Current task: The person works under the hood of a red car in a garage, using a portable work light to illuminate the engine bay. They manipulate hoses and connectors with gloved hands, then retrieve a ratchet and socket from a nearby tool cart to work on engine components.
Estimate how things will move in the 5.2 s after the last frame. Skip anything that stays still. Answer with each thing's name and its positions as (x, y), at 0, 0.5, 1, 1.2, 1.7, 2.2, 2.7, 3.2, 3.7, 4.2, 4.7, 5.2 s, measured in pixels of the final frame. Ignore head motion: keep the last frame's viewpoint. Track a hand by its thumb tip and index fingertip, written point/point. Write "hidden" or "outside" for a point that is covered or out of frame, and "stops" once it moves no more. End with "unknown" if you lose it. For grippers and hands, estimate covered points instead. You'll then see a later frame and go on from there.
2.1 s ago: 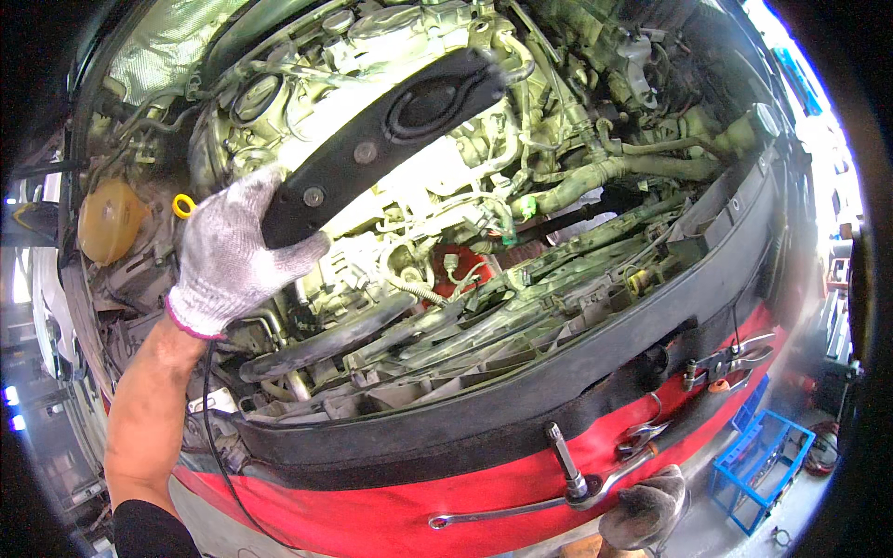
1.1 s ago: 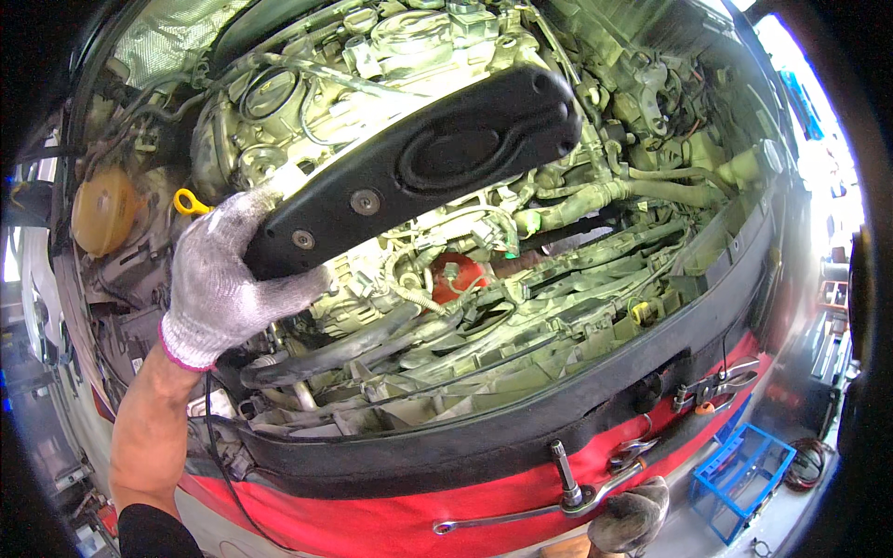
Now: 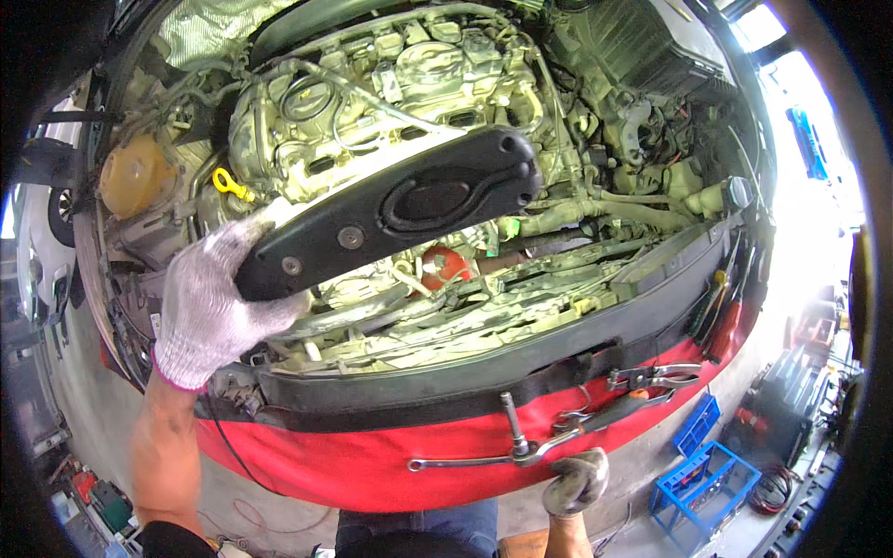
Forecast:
black LED work light bar: (388, 212) (332, 200) (343, 223) (350, 221) (324, 205) (315, 204) (293, 197) (268, 209) (258, 187) (266, 226) (553, 252) (604, 211)
wiring harness with green connector: (453, 244) (453, 244) (445, 240) (452, 264) (422, 243) (421, 252) (418, 264) (336, 267) (298, 287) (363, 205) (422, 276) (439, 204)
left hand: (295, 295)/(270, 214) (295, 325)/(251, 287) (302, 321)/(272, 283) (307, 304)/(282, 271) (305, 289)/(277, 268) (292, 292)/(267, 274) (290, 285)/(264, 277) (268, 309)/(246, 293) (263, 299)/(238, 280) (253, 299)/(275, 295) (386, 276)/(392, 272) (423, 221)/(411, 211)
right hand: (572, 467)/(562, 469) (632, 382)/(628, 381) (457, 254)/(465, 232) (467, 285)/(470, 276) (431, 254)/(452, 245) (425, 238)/(441, 232) (417, 231)/(433, 243) (329, 276)/(339, 275) (269, 320)/(278, 316) (295, 386)/(326, 326) (510, 419)/(525, 371) (592, 363)/(607, 328)

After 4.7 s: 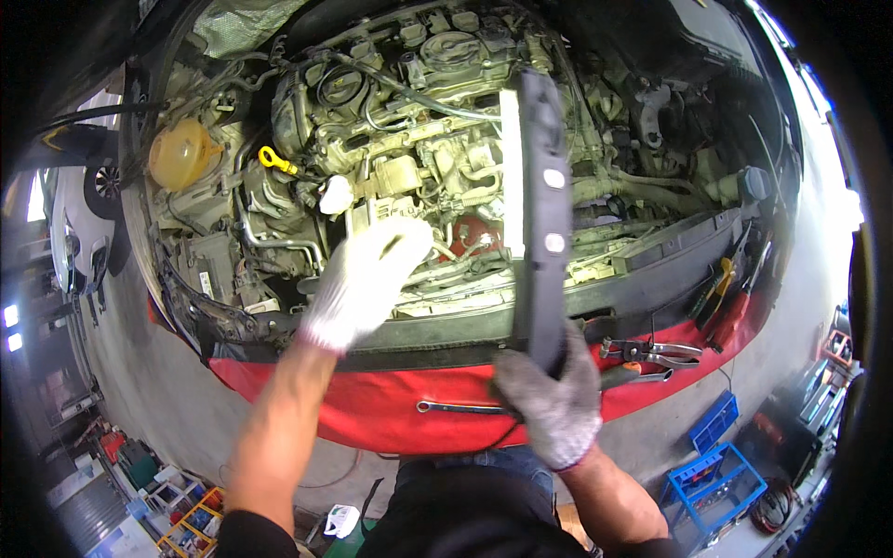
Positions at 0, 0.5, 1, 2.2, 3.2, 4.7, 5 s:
black LED work light bar: (541, 223) (599, 190) (567, 132) (553, 136) (546, 142) (550, 142) (553, 140)
wiring harness with green connector: (435, 240) (467, 177) (469, 196) stops
left hand: (406, 238)/(414, 236) (451, 192)/(442, 182) (438, 178)/(424, 182) (434, 177)/(420, 186) (425, 167)/(420, 172) stops
right hand: (492, 360)/(516, 325) (577, 325)/(598, 297) (552, 253)/(594, 214) (545, 268)/(579, 234) (544, 268)/(576, 240) (544, 277)/(577, 240) (548, 275)/(580, 238)

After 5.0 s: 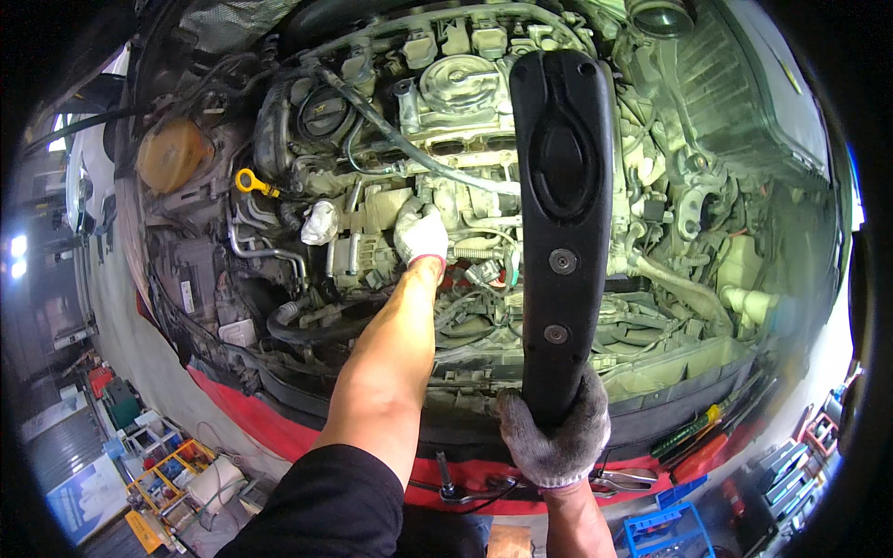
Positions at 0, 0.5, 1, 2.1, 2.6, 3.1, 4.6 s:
black LED work light bar: (562, 234) (558, 244) (564, 240) (651, 247) (653, 260) (659, 273) (651, 333)
wiring harness with green connector: (470, 246) (470, 246) (471, 250) (476, 256) (484, 261) (477, 283) (470, 269)
left hand: (429, 202)/(425, 200) (429, 203)/(427, 203) (429, 216)/(421, 217) (461, 255)/(443, 257) (469, 296)/(466, 244) (463, 314)/(463, 281) (466, 267)/(458, 242)
right hand: (505, 401)/(555, 367) (500, 405)/(548, 370) (504, 399)/(559, 360) (540, 396)/(591, 366) (536, 401)/(587, 369) (541, 403)/(600, 372) (555, 393)/(609, 362)

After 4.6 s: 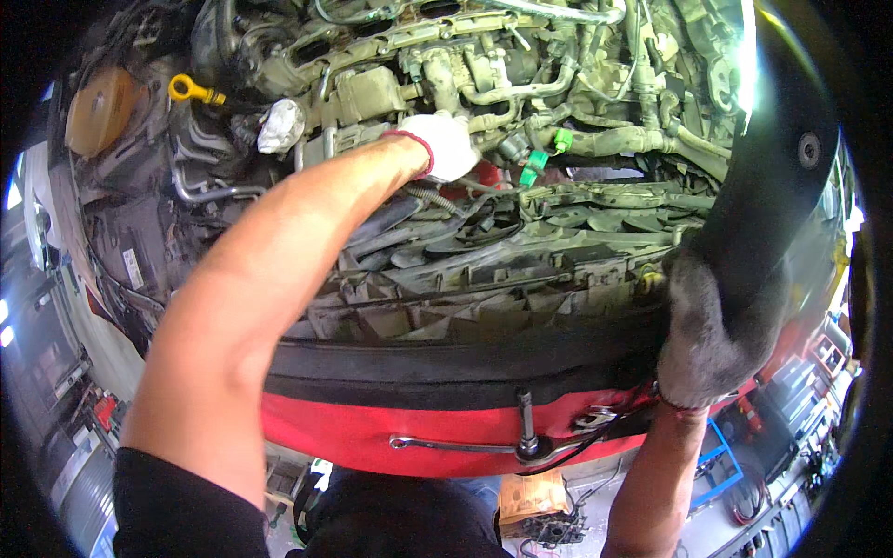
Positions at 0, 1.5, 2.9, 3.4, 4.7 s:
black LED work light bar: (781, 160) (258, 144) (411, 305) (357, 195) (568, 328)
left hand: (475, 154)/(457, 131) (161, 289)/(146, 180) (298, 377)/(279, 288) (254, 314)/(226, 217) (452, 425)/(453, 320)
right hand: (676, 265)/(733, 211) (387, 523)/(386, 464) (493, 500)/(499, 460) (546, 492)/(559, 452) (742, 447)/(728, 462)

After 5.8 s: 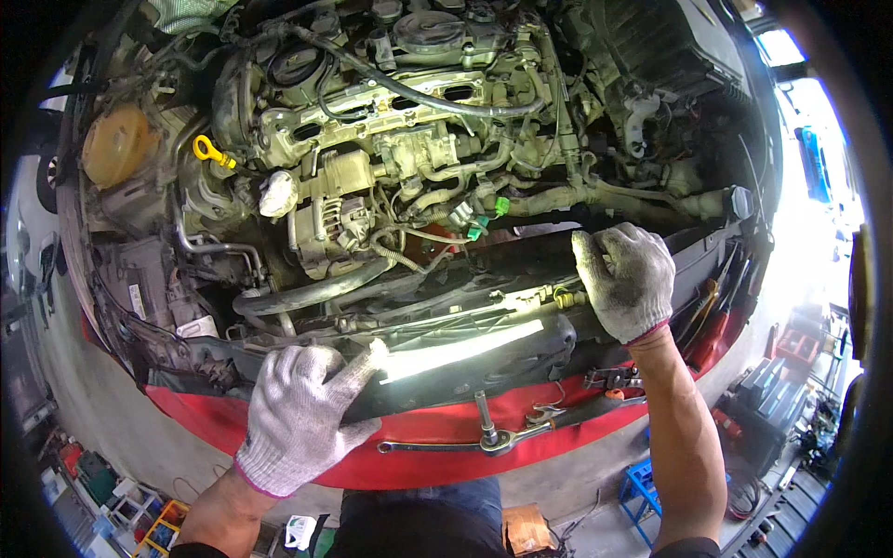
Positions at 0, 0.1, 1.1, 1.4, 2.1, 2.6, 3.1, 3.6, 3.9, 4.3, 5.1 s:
black LED work light bar: (453, 363) (452, 357) (373, 227) (373, 218) outside (457, 27) (493, 57) (496, 75) (486, 72) (485, 68) (467, 75)
left hand: (372, 427)/(375, 351) (373, 427)/(369, 348) (317, 251)/(329, 200) (315, 257)/(322, 200) (267, 82)/(267, 25) (363, 49)/outside (398, 58)/(430, 13) (410, 72)/(441, 26) (406, 88)/(420, 31) (405, 86)/(411, 15) (430, 352)/(410, 306)

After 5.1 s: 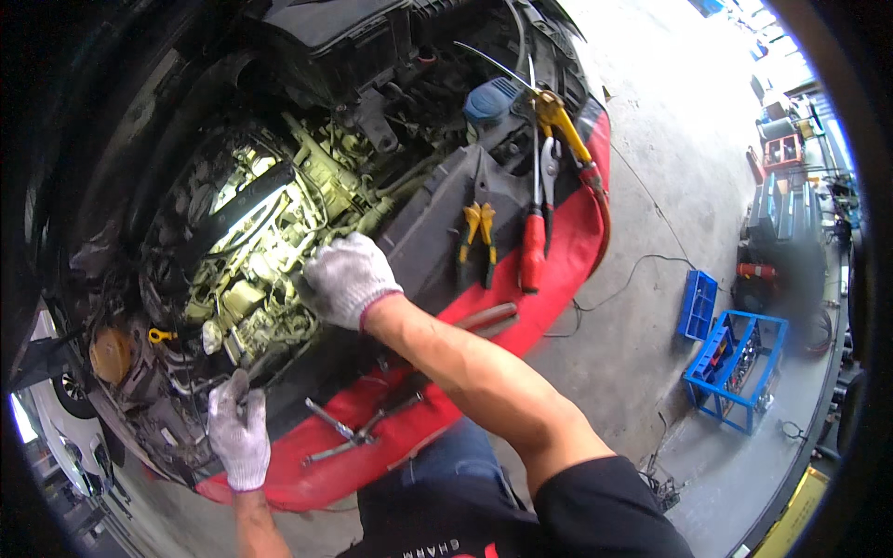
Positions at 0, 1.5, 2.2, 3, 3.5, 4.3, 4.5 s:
metal hose clamp pliers: hidden (475, 312) (529, 306) hidden hidden hidden hidden
left hand: (255, 393)/(240, 375) (416, 358)/(397, 343) (420, 304)/(409, 303) (313, 225)/(303, 206) (305, 220)/(292, 214) (332, 218)/(324, 221) (347, 225)/(341, 223)
right hand: (306, 288)/(325, 284) (508, 320)/(496, 298) (557, 337)/(551, 321) (354, 190)/(369, 193) (358, 201)/(360, 207) (370, 173)/(367, 171) (365, 174)/(367, 172)

